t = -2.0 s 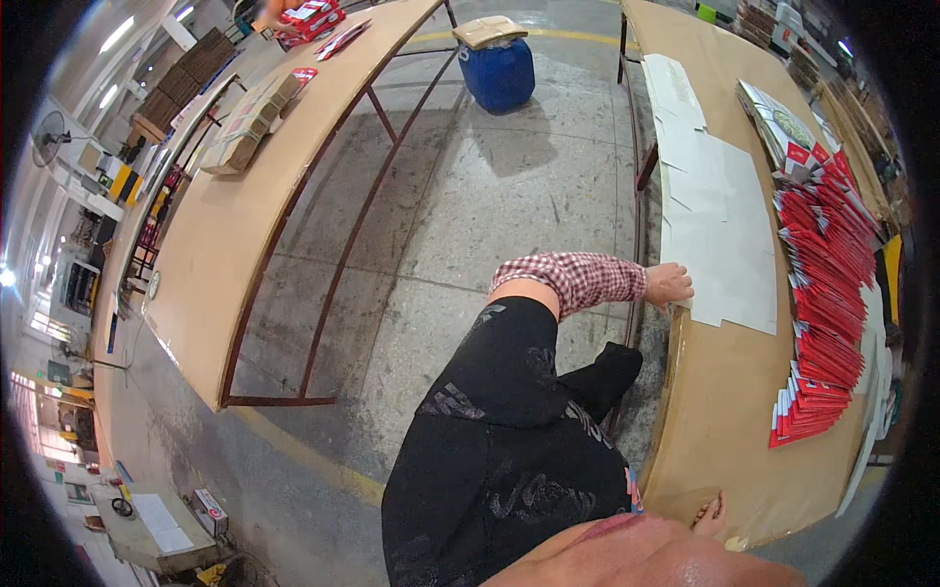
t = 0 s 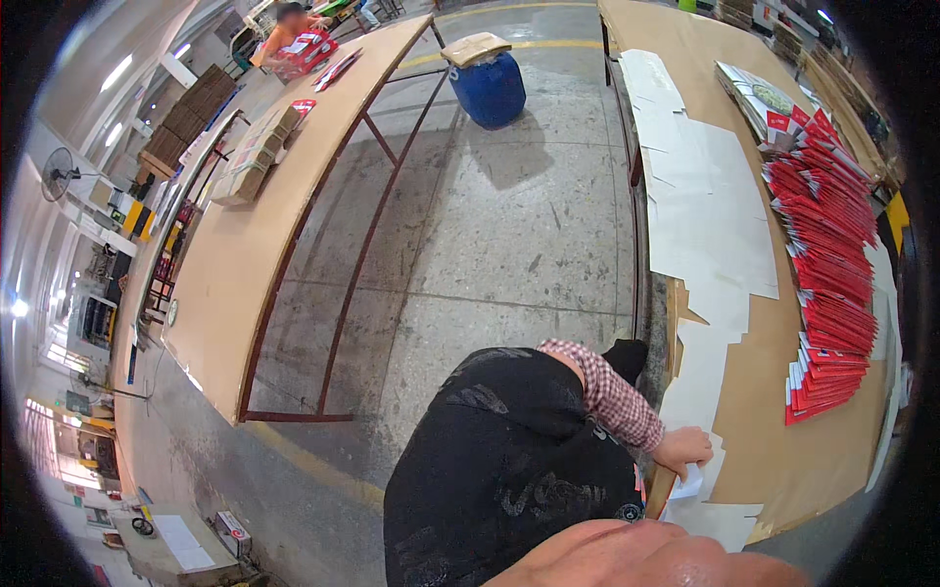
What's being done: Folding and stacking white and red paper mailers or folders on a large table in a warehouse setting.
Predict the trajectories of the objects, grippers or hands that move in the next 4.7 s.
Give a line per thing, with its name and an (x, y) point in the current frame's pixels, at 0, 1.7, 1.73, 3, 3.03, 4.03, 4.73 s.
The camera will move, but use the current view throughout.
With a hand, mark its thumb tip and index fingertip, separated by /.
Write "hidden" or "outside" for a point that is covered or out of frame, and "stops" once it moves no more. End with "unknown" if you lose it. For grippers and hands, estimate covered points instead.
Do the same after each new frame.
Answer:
red and white carton blank: (702, 404) (718, 477) (720, 478) (697, 488) (696, 490) (705, 506) (706, 535)
left hand: (680, 481)/(692, 466) (689, 431)/(702, 425) (691, 419)/(705, 411) (674, 391)/(674, 365) (675, 392)/(678, 367) (639, 469)/(692, 450) (684, 481)/(715, 474)
right hand: (658, 542)/(671, 529) (677, 498)/(708, 498) (677, 496)/(705, 494) (654, 476)/(673, 456) (653, 475)/(673, 456) (639, 488)/(676, 484) (651, 583)/(658, 573)

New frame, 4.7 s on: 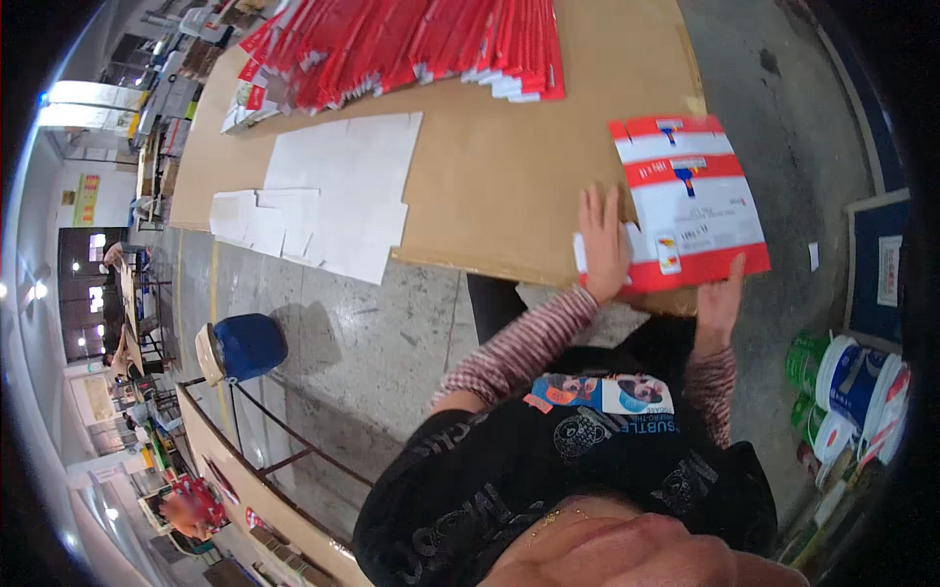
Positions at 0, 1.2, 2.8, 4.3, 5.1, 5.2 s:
red and white carton blank: (683, 205) (534, 41) hidden hidden hidden hidden
red and white carton blank: (335, 191) (329, 194) (547, 211) (584, 210) (611, 192) (610, 201)
left hand: (618, 227)/(612, 190) (396, 254)/(372, 245) (650, 256)/(654, 244) (590, 217)/(577, 208) (536, 262)/(541, 239) (531, 272)/(537, 247)
right hand: (738, 256)/(729, 240) (639, 162)/(636, 154) (683, 265)/(676, 243) (686, 213)/(706, 173) (592, 243)/(578, 218) (600, 254)/(584, 231)

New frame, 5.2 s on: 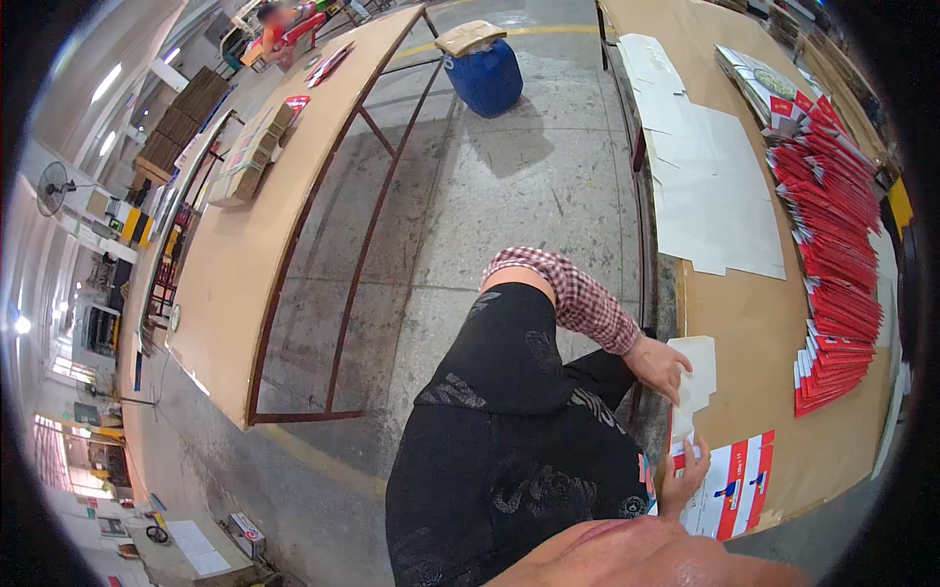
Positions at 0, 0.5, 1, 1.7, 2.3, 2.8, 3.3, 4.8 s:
red and white carton blank: (717, 462) (705, 478) (711, 498) (701, 499) (708, 519) (720, 520) (780, 459) (831, 380)
red and white carton blank: (712, 188) (712, 188) (712, 188) (712, 188) (712, 188) (712, 188) (712, 188) (714, 323)
left hand: (660, 398)/(684, 403) (682, 376)/(675, 351) (655, 458)/(713, 442) (671, 460)/(713, 443) (686, 473)/(711, 473) (691, 478)/(720, 470) (710, 370)/(727, 344) (678, 464)/(682, 456)
right hand: (670, 456)/(690, 440) (663, 461)/(681, 441) (655, 483)/(696, 474) (650, 475)/(686, 470) (665, 567)/(668, 574) (675, 539)/(685, 540) (766, 514)/(786, 500) (673, 454)/(701, 434)

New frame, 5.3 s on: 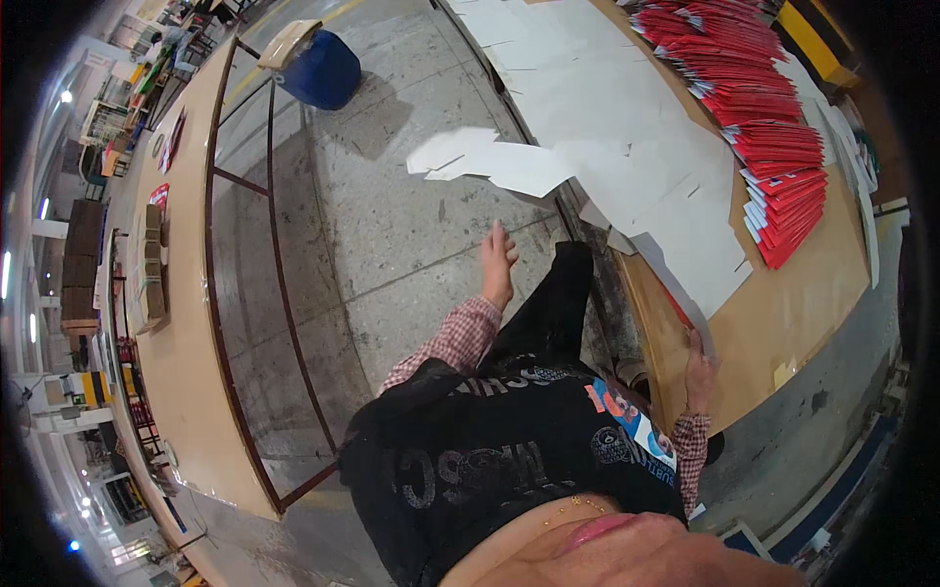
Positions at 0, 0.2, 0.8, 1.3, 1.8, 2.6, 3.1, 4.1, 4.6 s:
red and white carton blank: (661, 213) (661, 208) (866, 311) (801, 286) (697, 334) (688, 351) (679, 351) (697, 377) (720, 380)
red and white carton blank: hidden hidden (603, 158) (613, 154) (629, 155) stops
left hand: (492, 221)/(503, 224) (488, 176)/(490, 173) (504, 65)/(504, 56) (548, 60)/(538, 49) (637, 223)/(662, 209) (681, 412)/(685, 397) (659, 384)/(671, 377) (656, 377)/(667, 371) (678, 321)/(684, 304)
right hand: (692, 337)/(693, 329) (696, 334)/(699, 331) (832, 428)/(834, 423) (787, 459)/(798, 452) (677, 458)/(683, 440) (691, 463)/(702, 461) (682, 441)/(690, 418) (698, 423)/(725, 411) (693, 407)/(709, 400)

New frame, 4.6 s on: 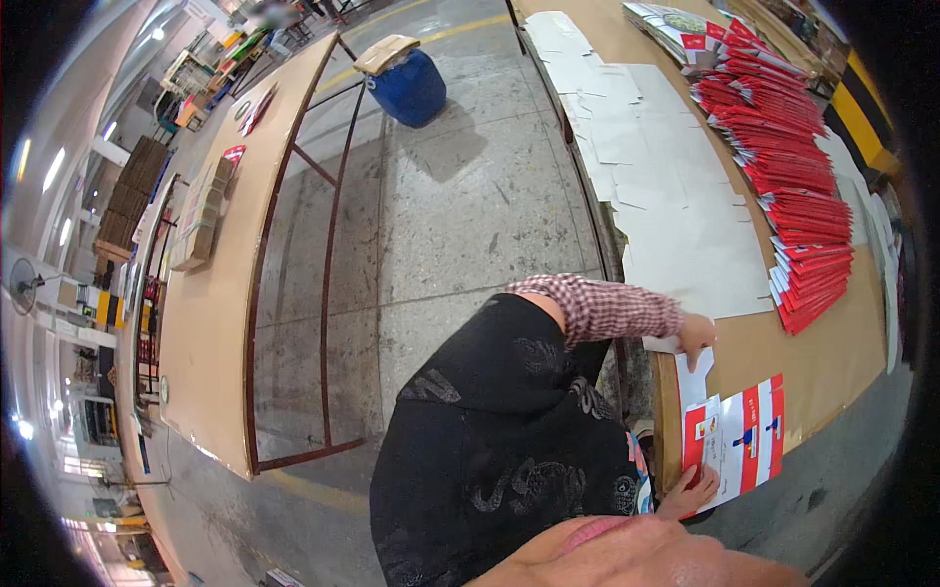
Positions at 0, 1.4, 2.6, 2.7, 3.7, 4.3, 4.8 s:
red and white carton blank: (727, 433) (696, 452) (707, 469) (706, 469) (775, 417) (802, 319) (808, 304)
left hand: (694, 375)/(702, 361) (647, 347)/(650, 334) (648, 440)/(701, 414) (648, 439)/(700, 414) (680, 430)/(712, 416) (614, 336)/(638, 299) (686, 260)/(690, 250)
right hand: (696, 465)/(712, 461) (644, 438)/(667, 417) (645, 461)/(688, 450) (643, 460)/(686, 449) (717, 470)/(736, 468) (813, 329)/(822, 327) (793, 398)/(805, 390)

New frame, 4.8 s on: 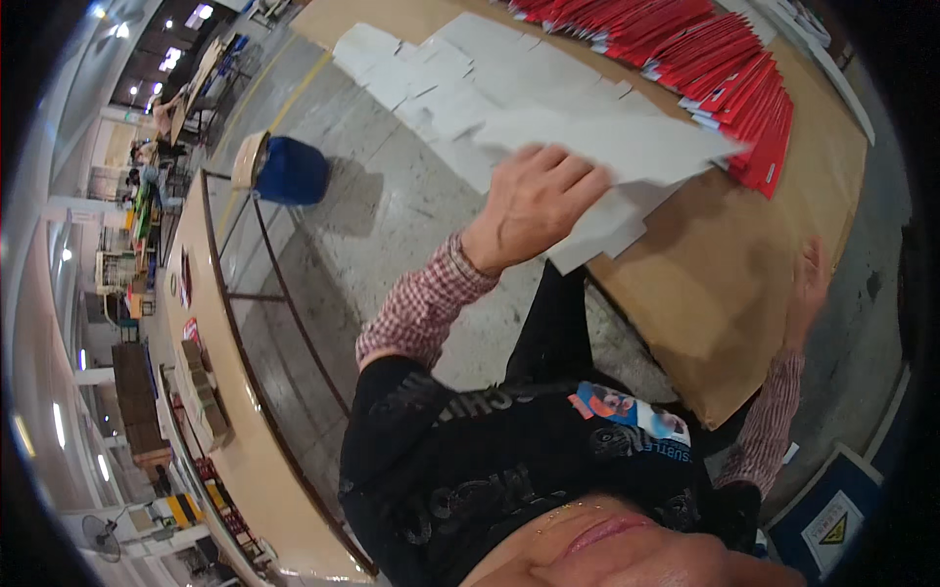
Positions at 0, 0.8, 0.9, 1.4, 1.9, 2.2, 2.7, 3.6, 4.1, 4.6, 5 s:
red and white carton blank: (566, 139) (685, 318) (680, 313) (680, 319) (700, 337) (724, 332) (716, 310) (707, 335) (721, 345) stops
left hand: (594, 213)/(591, 203) (677, 366)/(677, 356) (679, 366)/(676, 356) (651, 321)/(672, 314) (652, 399)/(704, 381) (650, 412)/(685, 390) (659, 299)/(658, 279) (590, 290)/(568, 256) (651, 384)/(698, 326) (664, 371)/(699, 317) (684, 347)/(711, 314)
right hand: (801, 256)/(810, 238) (730, 433)/(748, 417) (731, 427)/(753, 413) (688, 404)/(705, 377) (729, 454)/(749, 454) (715, 387)/(743, 363) (700, 367)/(736, 347) (646, 372)/(657, 340) (665, 389)/(691, 351) (668, 381)/(703, 351) (696, 382)/(721, 362)

